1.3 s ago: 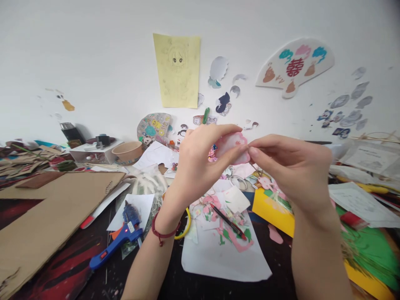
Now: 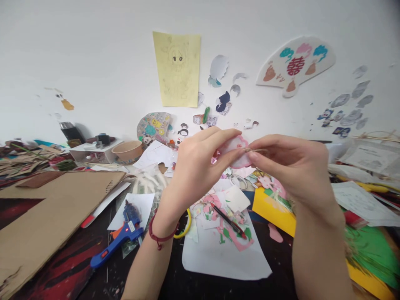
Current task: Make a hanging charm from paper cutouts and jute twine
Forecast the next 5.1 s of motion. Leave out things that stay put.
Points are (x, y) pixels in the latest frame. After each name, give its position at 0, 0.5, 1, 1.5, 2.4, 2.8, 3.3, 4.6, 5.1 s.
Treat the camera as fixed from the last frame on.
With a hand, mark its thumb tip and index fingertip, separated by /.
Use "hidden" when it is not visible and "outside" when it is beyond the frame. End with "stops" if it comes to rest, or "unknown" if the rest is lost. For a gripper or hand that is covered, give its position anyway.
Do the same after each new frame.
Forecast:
pink paper charm with twine loop: (236, 151) (234, 171) (199, 208) (148, 199) (175, 214) (174, 215) (173, 215) (186, 205) (196, 201)
blue hot glue gun: (126, 230) (126, 230) (131, 227) (127, 227) (133, 264) (134, 264) (132, 264) (137, 218) (133, 224)
left hand: (246, 150)/(245, 139) (239, 169)/(240, 158) (123, 245)/(116, 230) (120, 242)/(119, 225) (115, 287)/(127, 267) (115, 287)/(124, 271) (114, 285)/(124, 271) (130, 230)/(129, 219) unknown
right hand: (248, 155)/(247, 149) (241, 179)/(242, 173) (205, 213)/(206, 212) (151, 196)/(152, 193) (182, 221)/(184, 220) (181, 223)/(185, 221) (181, 223)/(184, 221) (192, 213)/(195, 210) (200, 209)/(203, 208)

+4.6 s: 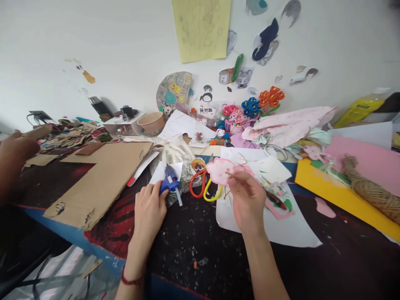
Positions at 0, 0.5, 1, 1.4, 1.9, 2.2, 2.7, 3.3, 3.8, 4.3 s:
pink paper charm with twine loop: (221, 171) (231, 168) (246, 165) (261, 165) (265, 165) (264, 166) (262, 167) stops
red and yellow scissors: (206, 179) (206, 179) (206, 179) (215, 174) (228, 167) (238, 188) (233, 194) (228, 197) (227, 197) (224, 197)
right hand: (229, 179)/(231, 177) (238, 176)/(240, 176) (252, 177)/(254, 175) (267, 175)/(263, 175) (270, 177)/(268, 176) (270, 177)/(267, 177) (266, 178)/(266, 172) (264, 179)/(265, 173) stops

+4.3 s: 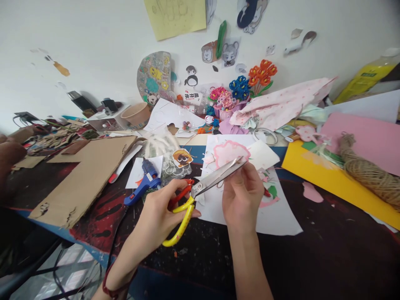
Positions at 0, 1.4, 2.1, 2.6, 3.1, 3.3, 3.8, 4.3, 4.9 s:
pink paper charm with twine loop: (231, 154) (234, 153) (224, 156) (210, 162) (207, 163) stops
red and yellow scissors: (195, 190) (182, 169) (159, 178) stops
left hand: (197, 211)/(188, 191) (183, 179)/(171, 180) (224, 175)/(213, 144) (206, 177)/(207, 155) (206, 181)/(201, 148) (207, 181)/(200, 148) (206, 178)/(201, 148) stops
right hand: (233, 168)/(237, 161) (239, 164)/(239, 158) (224, 171)/(228, 164) (218, 173)/(215, 169) (214, 173)/(211, 176) (212, 174)/(209, 178) (210, 174)/(205, 179) (211, 174)/(208, 175) (210, 175)/(207, 179)

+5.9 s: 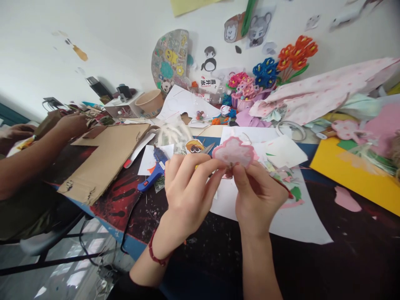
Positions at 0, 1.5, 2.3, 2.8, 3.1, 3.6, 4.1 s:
pink paper charm with twine loop: (233, 152) (223, 153) (220, 156) (219, 156) (217, 156) (216, 154) (249, 136)
left hand: (220, 168)/(223, 166) (214, 164)/(218, 162) (214, 161)/(214, 155) (215, 160)/(213, 148) (217, 164)/(217, 137) (212, 163)/(216, 142) (251, 146)/(243, 125)
right hand: (234, 167)/(232, 169) (227, 169)/(222, 166) (220, 172)/(219, 167) (219, 174)/(219, 168) (219, 174)/(219, 167) (220, 172)/(221, 166) (259, 155)/(260, 154)

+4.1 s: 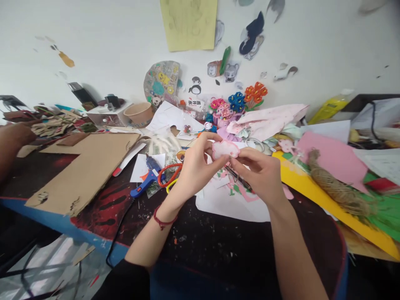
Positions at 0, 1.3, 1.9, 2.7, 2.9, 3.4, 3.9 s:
pink paper charm with twine loop: (226, 150) (230, 146) (227, 145) (240, 155) (246, 162) (240, 154) (240, 154)
left hand: (227, 156)/(222, 143) (236, 152)/(226, 142) (227, 146)/(223, 141) (242, 162)/(236, 158) (250, 168)/(239, 169) (244, 158)/(241, 157) (242, 158)/(238, 159)
right hand: (231, 162)/(232, 161) (235, 157)/(236, 154) (242, 150)/(245, 157) (273, 138)/(263, 130) (270, 137)/(261, 134) (249, 150)/(246, 148) (243, 154)/(245, 151)

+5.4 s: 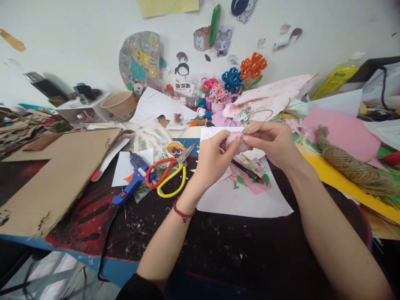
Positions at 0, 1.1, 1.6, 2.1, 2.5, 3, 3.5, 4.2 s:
pink paper charm with twine loop: (238, 141) (240, 143) (228, 143) (217, 119) (247, 115) (237, 128) (242, 130) (233, 117)
left hand: (243, 138)/(230, 152) (240, 133)/(239, 143) (238, 139)/(249, 139) (223, 140)/(226, 119) (238, 129)/(230, 118) (238, 130)/(234, 144) (243, 133)/(237, 146) (233, 136)/(233, 136)
right hand: (243, 139)/(245, 137) (254, 129)/(252, 110) (238, 98)/(237, 89) (232, 52)/(220, 49) (245, 45)/(238, 37) (257, 34)/(245, 29) (261, 21)/(229, 22) (249, 52)/(245, 44)

